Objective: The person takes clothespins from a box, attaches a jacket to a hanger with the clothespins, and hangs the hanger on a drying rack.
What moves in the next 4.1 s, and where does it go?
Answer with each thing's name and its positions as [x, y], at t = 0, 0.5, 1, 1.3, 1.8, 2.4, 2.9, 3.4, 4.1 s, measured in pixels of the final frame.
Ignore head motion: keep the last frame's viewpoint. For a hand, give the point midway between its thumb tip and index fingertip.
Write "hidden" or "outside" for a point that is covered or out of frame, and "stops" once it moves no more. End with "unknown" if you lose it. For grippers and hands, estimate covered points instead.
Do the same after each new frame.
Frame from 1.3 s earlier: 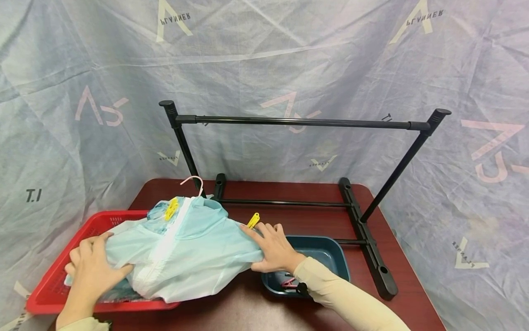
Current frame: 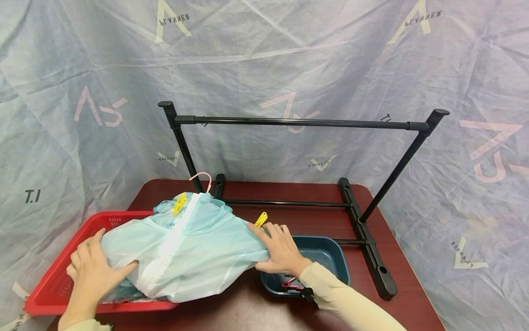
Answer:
light blue jacket pinned to a pink hanger: [186, 247] [188, 247] [190, 247] [191, 246] [194, 244] [198, 243] [201, 242] [203, 242] [205, 242]
left hand: [118, 246] [119, 246] [119, 245] [119, 245] [122, 245] [126, 245] [128, 248] [130, 251] [134, 253]
right hand: [253, 243] [256, 244] [260, 244] [262, 244] [268, 242] [273, 241] [277, 241] [279, 240] [282, 241]

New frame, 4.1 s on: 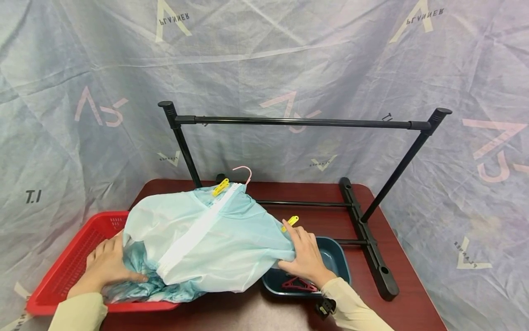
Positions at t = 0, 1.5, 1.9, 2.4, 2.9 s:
left hand: [135, 253] [135, 270] stops

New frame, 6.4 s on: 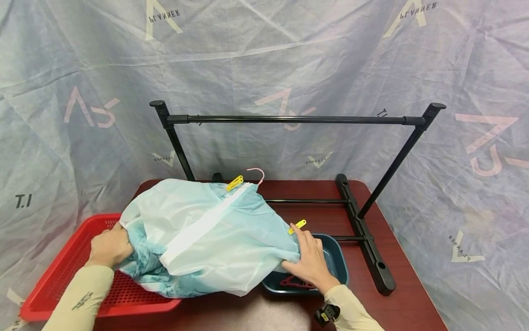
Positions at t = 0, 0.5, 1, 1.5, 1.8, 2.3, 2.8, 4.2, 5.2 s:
light blue jacket pinned to a pink hanger: [209, 238] [210, 238] [210, 238] [213, 237] [215, 236] [220, 234] [229, 233] [254, 228] [268, 224]
left hand: [124, 237] [125, 237] [125, 236] [129, 231] [129, 230] [132, 224] [141, 217] [178, 207] [206, 202]
right hand: [288, 243] [290, 243] [292, 242] [295, 241] [298, 241] [302, 240] [308, 240] [327, 237] [336, 239]

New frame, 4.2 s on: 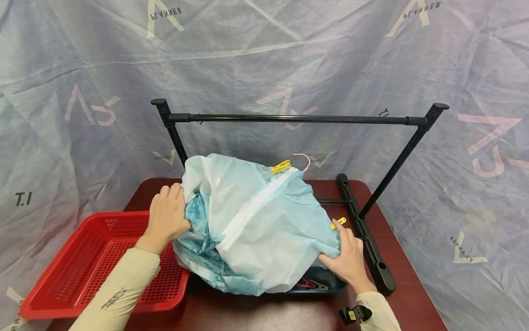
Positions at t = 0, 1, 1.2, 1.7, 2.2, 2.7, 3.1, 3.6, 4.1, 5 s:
light blue jacket pinned to a pink hanger: [255, 227] [269, 224] [271, 224] [274, 224] [275, 224] [274, 224] [275, 224] [276, 225] [280, 225] [282, 225]
left hand: [179, 206] [206, 201] [211, 201] [218, 202] [216, 203] [215, 206] [217, 209] [219, 213] [226, 218] [231, 220]
right hand: [328, 237] [337, 240] [338, 240] [340, 240] stops

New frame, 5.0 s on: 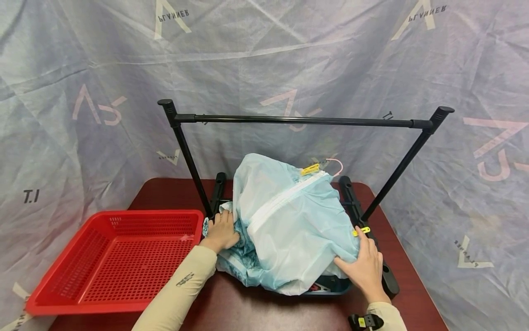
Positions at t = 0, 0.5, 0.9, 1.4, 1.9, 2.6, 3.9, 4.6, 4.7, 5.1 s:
light blue jacket pinned to a pink hanger: [285, 227] [284, 227] [283, 228] [281, 230] [281, 232] [281, 236] stops
right hand: [348, 242] [348, 241] [348, 240] [347, 240] [345, 240] [344, 241] [350, 229] [352, 233] stops

